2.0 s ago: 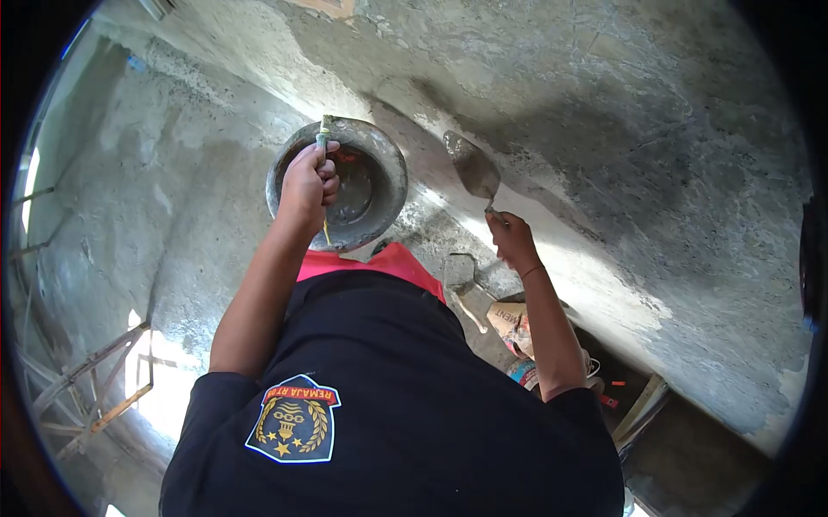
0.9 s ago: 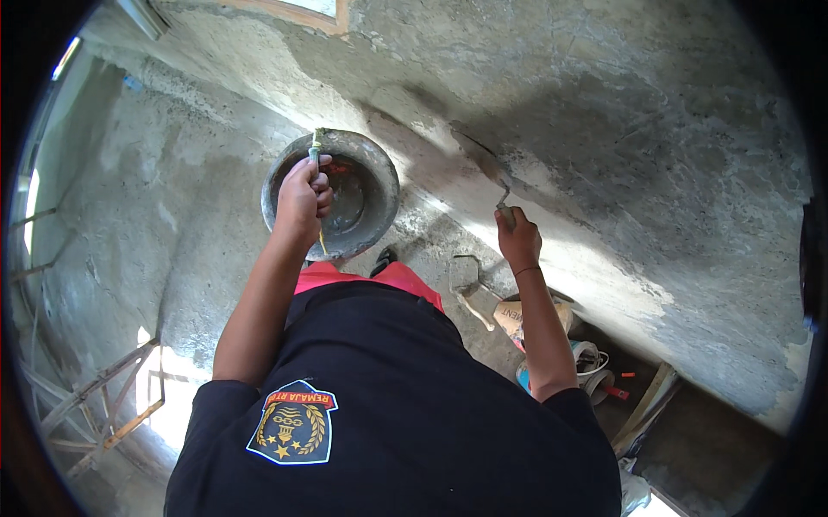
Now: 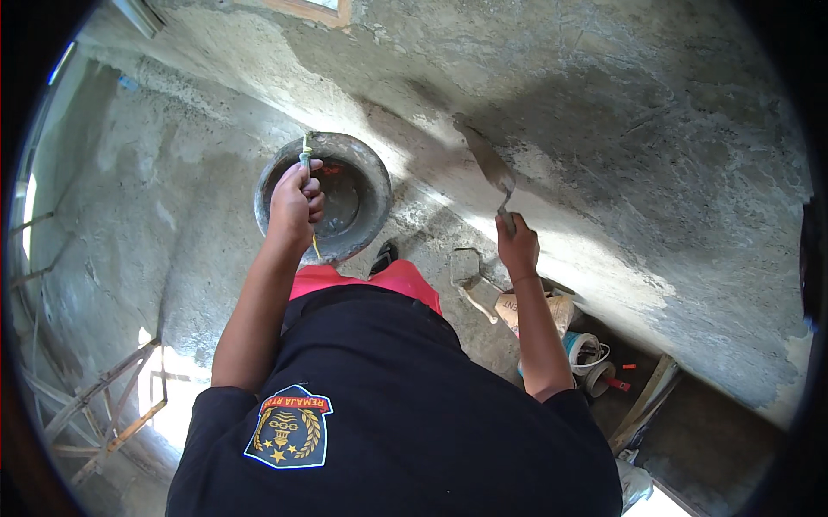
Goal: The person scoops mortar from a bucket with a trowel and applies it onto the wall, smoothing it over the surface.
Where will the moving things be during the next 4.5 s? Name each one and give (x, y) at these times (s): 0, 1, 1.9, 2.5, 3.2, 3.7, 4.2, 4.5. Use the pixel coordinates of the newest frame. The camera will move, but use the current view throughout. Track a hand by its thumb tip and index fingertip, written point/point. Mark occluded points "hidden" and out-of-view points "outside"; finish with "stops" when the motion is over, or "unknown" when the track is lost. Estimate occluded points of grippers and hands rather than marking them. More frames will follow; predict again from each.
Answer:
gray mortar bucket: (323, 198) (321, 199) (309, 200) (285, 183) (265, 180) (261, 188) (259, 187) (248, 171)
pointed metal trowel: (495, 173) (507, 181) (510, 214) (433, 192) (322, 167) (308, 208) (302, 205) (348, 189)
left hand: (305, 167)/(319, 163) (305, 168)/(321, 167) (300, 163)/(319, 160) (333, 159)/(350, 157) (322, 179)/(335, 180) (307, 181)/(318, 181) (313, 183)/(332, 179) (274, 154)/(296, 144)
right hand: (499, 220)/(508, 219) (505, 225)/(512, 224) (499, 255)/(501, 259) (398, 188)/(399, 183) (355, 177)/(356, 168) (339, 202)/(342, 194) (356, 215)/(356, 195) (389, 234)/(387, 205)

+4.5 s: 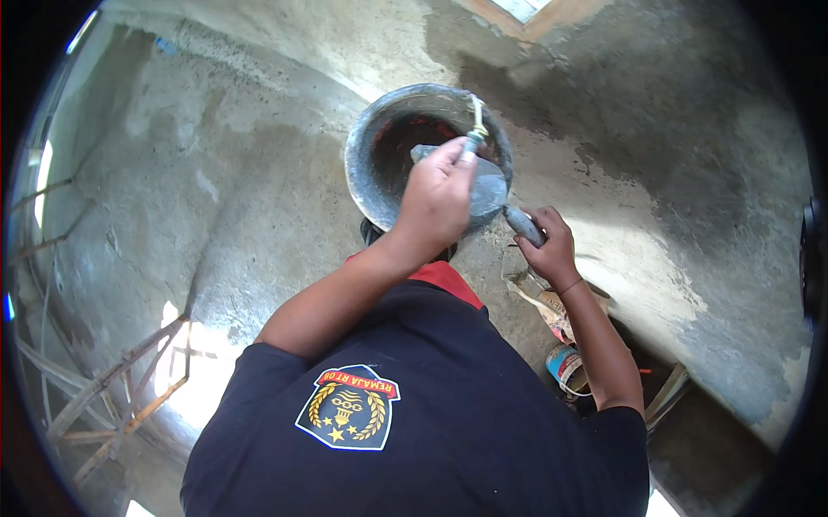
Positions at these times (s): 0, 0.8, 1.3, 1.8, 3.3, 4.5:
gray mortar bucket: (428, 162) (495, 175) (523, 189) (526, 189) (502, 194) (492, 205)
pointed metal trowel: (485, 191) (512, 221) (533, 221) (572, 199) (581, 190) (582, 209)
left hand: (474, 154)/(488, 148) (501, 135)/(512, 138) (519, 148)/(525, 147) (514, 153)/(519, 152) (493, 163)/(500, 164) (482, 181)/(492, 182)
right hand: (521, 239)/(523, 213) (537, 268)/(544, 248) (544, 265)/(553, 248) (560, 238)/(568, 230) (576, 227)/(581, 223) (565, 243)/(568, 238)

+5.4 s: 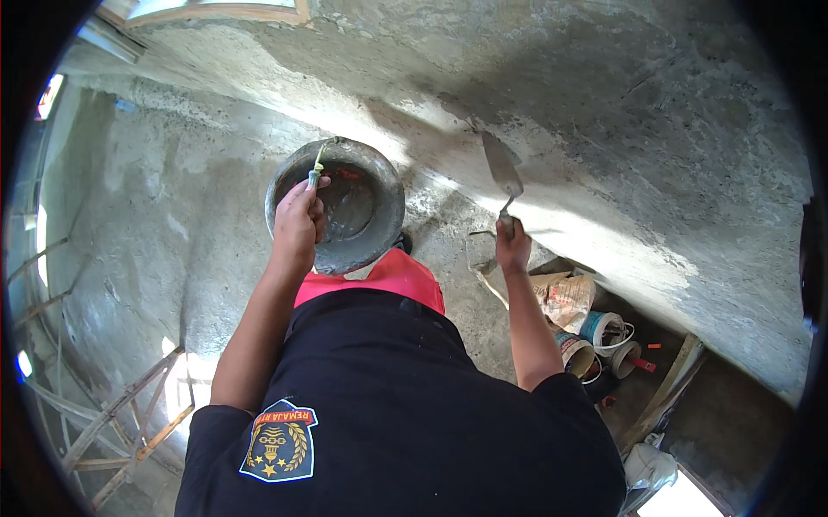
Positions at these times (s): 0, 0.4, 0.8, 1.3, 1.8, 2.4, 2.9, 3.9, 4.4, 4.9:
gray mortar bucket: (335, 206) (335, 206) (329, 207) (320, 213) (323, 206) (323, 208) (324, 206) (326, 208) (342, 208) (337, 213)
pointed metal trowel: (506, 176) (500, 166) (486, 148) (478, 145) (477, 159) (499, 151) (471, 155) (503, 156) (494, 150) (476, 158)
right hand: (498, 220)/(505, 217) (495, 212)/(503, 210) (481, 200)/(489, 195) (482, 196)/(491, 192) (487, 200)/(497, 199) (495, 200)/(503, 196) (482, 197)/(491, 194) (503, 209)/(513, 204) (499, 201)/(509, 197) (488, 200)/(498, 198)

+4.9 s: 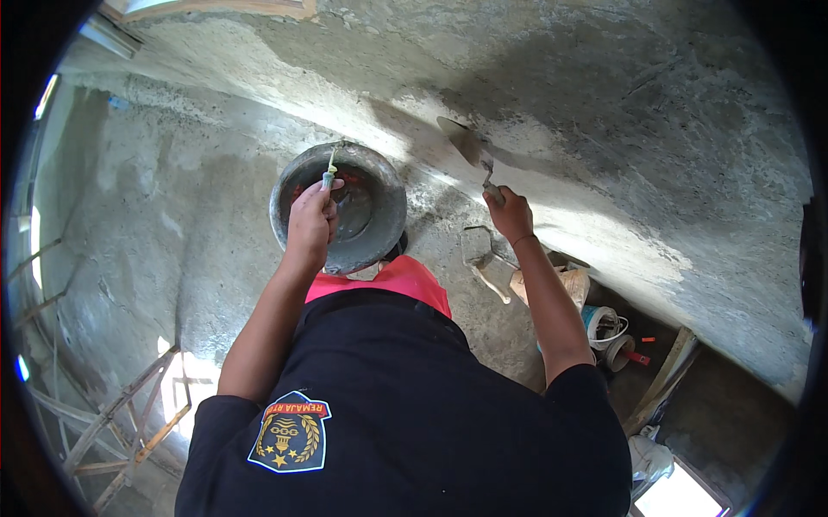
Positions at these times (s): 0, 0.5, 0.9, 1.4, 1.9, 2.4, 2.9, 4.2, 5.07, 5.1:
gray mortar bucket: (339, 208) (327, 206) (331, 206) (303, 194) (271, 200) (264, 214) (279, 215) (256, 184) (335, 169) (339, 171)
pointed metal trowel: (474, 154) (517, 173) (523, 181) (370, 186) (327, 187) (305, 209) (319, 216) (310, 160) (427, 205) (428, 206)
left hand: (324, 187)/(341, 185) (312, 188)/(329, 184) (311, 186)/(329, 182) (304, 153)/(324, 152) (271, 145)/(299, 139) (256, 158)/(281, 151) (269, 155)/(295, 153) (269, 147)/(299, 131) (316, 117)/(346, 114) (317, 117)/(347, 114)
right hand: (485, 195)/(495, 193) (510, 219)/(517, 214) (518, 226)/(524, 223) (423, 196)/(424, 185) (360, 180)/(365, 178) (333, 198)/(340, 197) (355, 195)/(355, 191) (338, 182)/(337, 162) (463, 252)/(468, 233) (464, 253)/(469, 234)

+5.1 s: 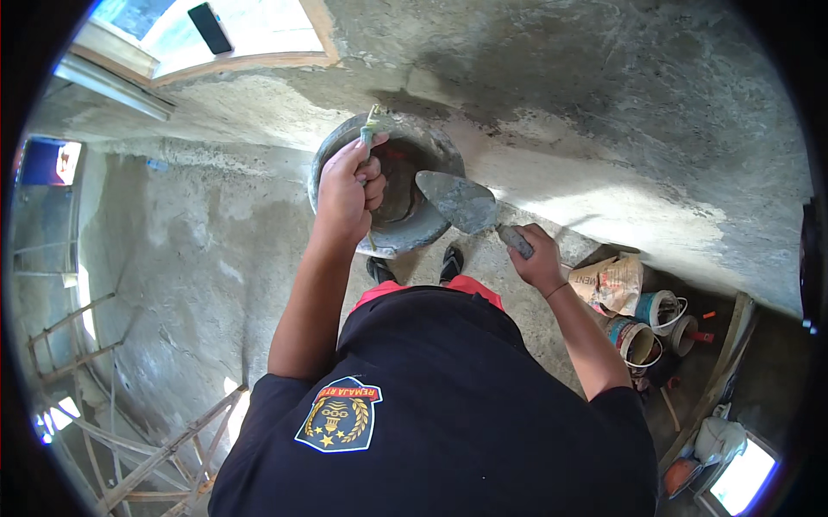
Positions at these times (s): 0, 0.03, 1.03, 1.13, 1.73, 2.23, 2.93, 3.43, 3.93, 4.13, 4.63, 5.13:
gray mortar bucket: (387, 184) (390, 184) (435, 190) (440, 189) (431, 189) (435, 188) (435, 189) (434, 192) (435, 196) (434, 198) (431, 203) (434, 206)
pointed metal trowel: (474, 212) (475, 212) (513, 198) (518, 191) (530, 155) (531, 157) (534, 151) (537, 165) (538, 145) (536, 148) (531, 160) (539, 165)
left hand: (364, 142)/(387, 138) (364, 142)/(388, 138) (412, 159)/(428, 154) (416, 160)/(432, 154) (419, 161)/(434, 155) (419, 164)/(434, 159) (424, 164)/(440, 160) (427, 167)/(442, 162) (430, 170)/(445, 166) unknown
right hand: (513, 249)/(514, 231) (514, 250)/(516, 232) (532, 236)/(542, 221) (534, 229)/(544, 214) (543, 198)/(547, 185) (549, 198)/(548, 195) (552, 191)/(554, 185) (558, 206)/(561, 203) (561, 184)/(561, 182) (559, 187)/(561, 191) (557, 199)/(560, 196) (561, 201)/(566, 199)

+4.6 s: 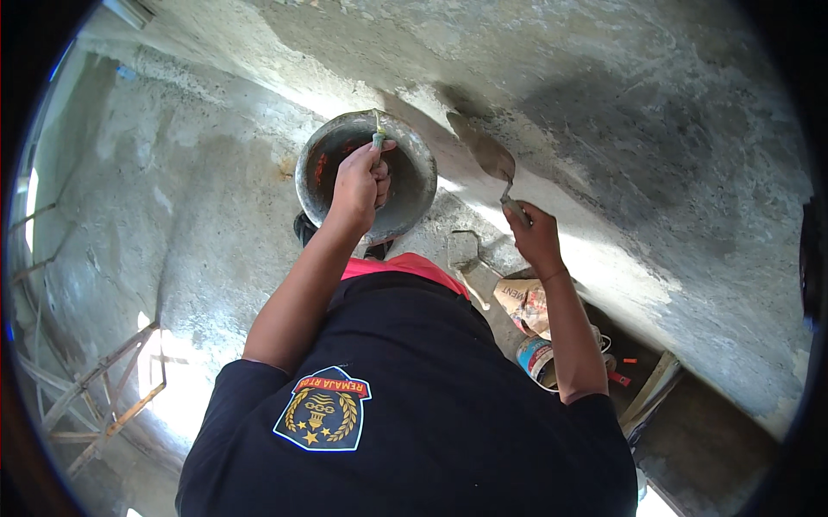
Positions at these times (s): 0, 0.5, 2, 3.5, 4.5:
gray mortar bucket: (366, 178) (368, 183) (352, 189) (354, 194) (362, 192)
pointed metal trowel: (494, 162) (501, 170) (533, 185) (514, 172) (526, 160)
left hand: (375, 147)/(394, 145) (368, 154)/(388, 151) (359, 161)/(377, 159) (362, 169)/(381, 167) (367, 166)/(387, 166)
right hand: (508, 212)/(513, 209) (512, 214)/(518, 214) (538, 234)/(545, 228) (527, 222)/(537, 215) (535, 209)/(544, 205)

